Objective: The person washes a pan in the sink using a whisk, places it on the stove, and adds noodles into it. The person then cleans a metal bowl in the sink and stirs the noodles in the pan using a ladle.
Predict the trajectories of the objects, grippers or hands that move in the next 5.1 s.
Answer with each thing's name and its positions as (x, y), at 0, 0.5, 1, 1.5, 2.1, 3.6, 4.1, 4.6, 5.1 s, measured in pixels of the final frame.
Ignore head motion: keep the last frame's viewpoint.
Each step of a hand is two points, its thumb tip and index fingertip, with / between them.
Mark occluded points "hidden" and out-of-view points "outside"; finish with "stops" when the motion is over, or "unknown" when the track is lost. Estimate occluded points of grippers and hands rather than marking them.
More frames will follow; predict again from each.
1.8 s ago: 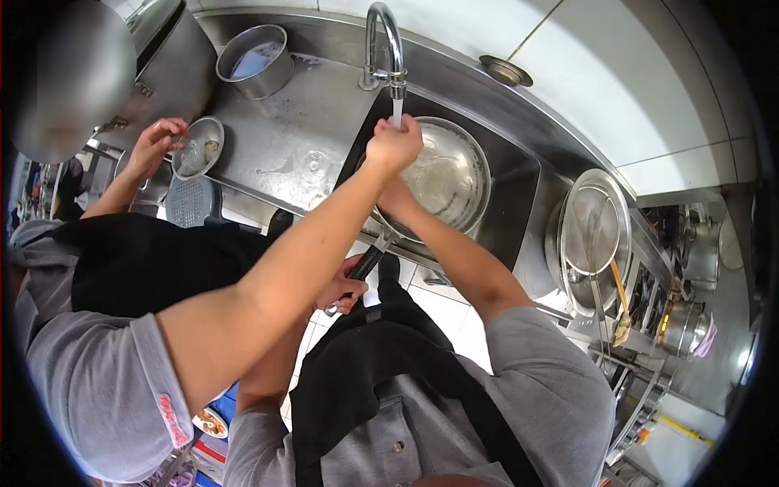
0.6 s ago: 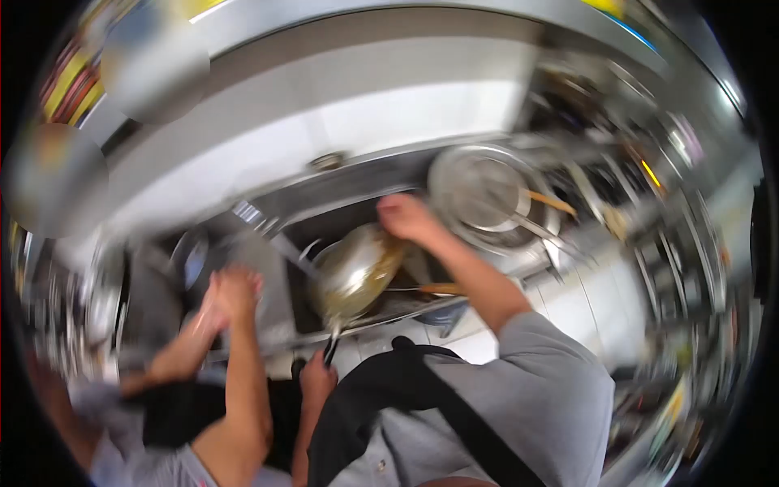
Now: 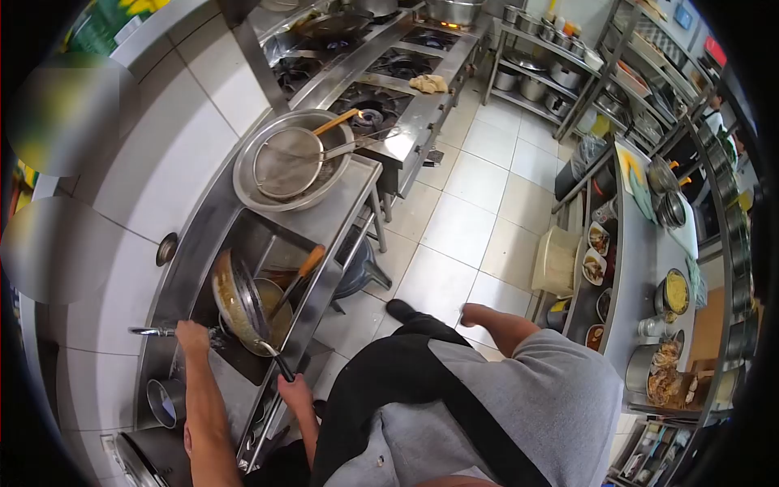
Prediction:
steel frying pan with black handle: (241, 298) (209, 241) (237, 269) (230, 335) (225, 334) (220, 341) (226, 335) stops
left hand: (261, 360)/(261, 360) (304, 315)/(301, 318) (313, 292)/(324, 310) (304, 365)/(304, 370) (293, 359)/(297, 363) (294, 376)/(295, 378) stops
right hand: (467, 321)/(467, 320) (482, 264)/(481, 264) (510, 248)/(514, 245) (387, 256)/(391, 253) (187, 322)/(183, 319) (184, 318)/(181, 317) (194, 324)/(190, 325) stops

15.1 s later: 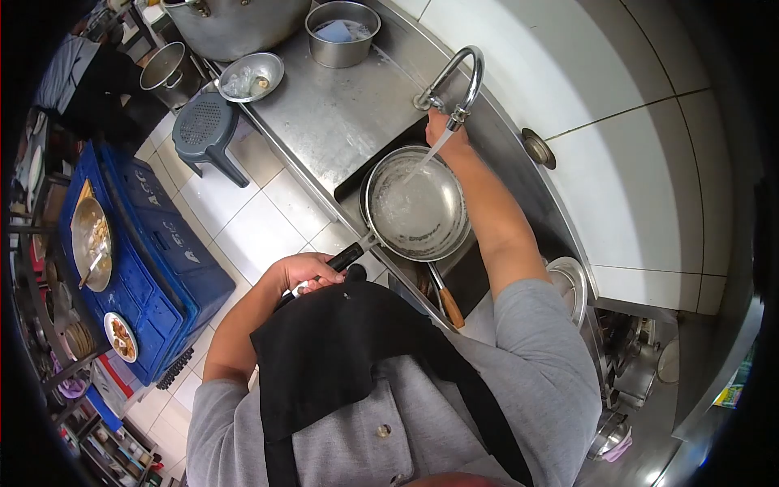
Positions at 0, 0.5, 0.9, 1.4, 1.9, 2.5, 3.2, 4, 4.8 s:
steel frying pan with black handle: (419, 203) (418, 202) (417, 203) (417, 201) (416, 198) (421, 200) (535, 275) (602, 406) (565, 382)
left hand: (341, 280)/(338, 276) (342, 280)/(339, 277) (342, 281)/(340, 277) (342, 282)/(338, 279) (342, 284)/(341, 280) (333, 276)/(333, 268) (434, 401)/(443, 413) (552, 474)/(551, 479) (529, 430)/(530, 429)
right hand: (428, 125)/(433, 120) (430, 126)/(435, 116) (430, 128)/(435, 118) (430, 127)/(433, 118) (433, 123)/(438, 118) (451, 276)/(450, 275) (340, 400)/(342, 395) (354, 434)/(354, 433) (408, 473)/(404, 471)

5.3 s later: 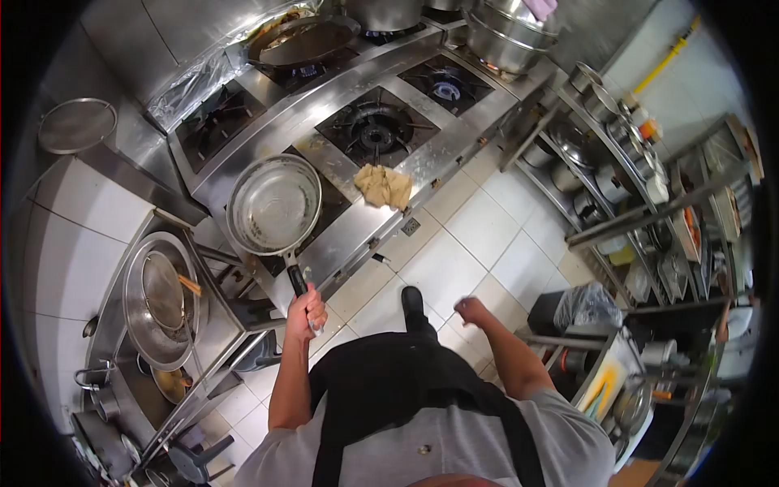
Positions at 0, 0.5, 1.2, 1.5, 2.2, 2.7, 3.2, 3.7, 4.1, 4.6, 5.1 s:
steel bowl of pale yellow noodles: outside outside outside outside outside outside outside outside outside (559, 477) (561, 475)
left hand: (311, 291)/(311, 290) (309, 276)/(324, 277) (304, 332)/(316, 335) (303, 326)/(315, 332) (328, 291)/(334, 289) (335, 288)/(337, 283) (397, 350)/(397, 357) (439, 395)/(444, 386) (403, 366)/(401, 363) stops
right hand: (453, 307)/(455, 310) (437, 172)/(432, 181) (437, 175)/(425, 181) (449, 183)/(435, 190) (470, 328)/(467, 340) (451, 443)/(451, 446) outside outside outside outside outside

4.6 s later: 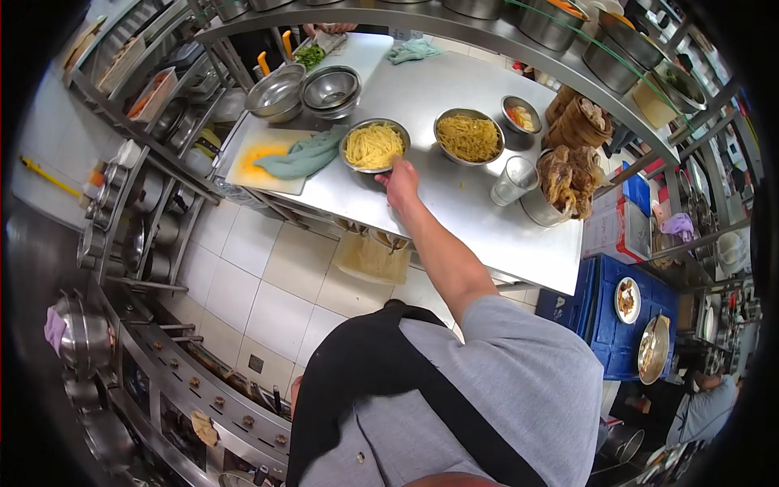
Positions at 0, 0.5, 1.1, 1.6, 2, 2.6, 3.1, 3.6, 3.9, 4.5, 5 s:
steel bowl for darker noodles: (469, 136) (463, 131) (274, 243) (200, 484) outside outside outside outside outside outside outside
darker yellow noodles: (469, 136) (465, 130) (294, 212) (203, 443) outside outside outside outside stops
left hand: (305, 382)/(308, 383) (311, 379)/(314, 380) (313, 397)/(319, 403) (309, 466)/(310, 465) (272, 485)/(275, 475) (248, 476)/(251, 472) (247, 476)/(251, 472) (252, 478)/(251, 472) outside outside outside
right hand: (396, 153)/(390, 157) (485, 146)/(479, 148) (355, 180)/(346, 177) (194, 388)/(200, 389) outside/(194, 480) outside outside outside outside stops

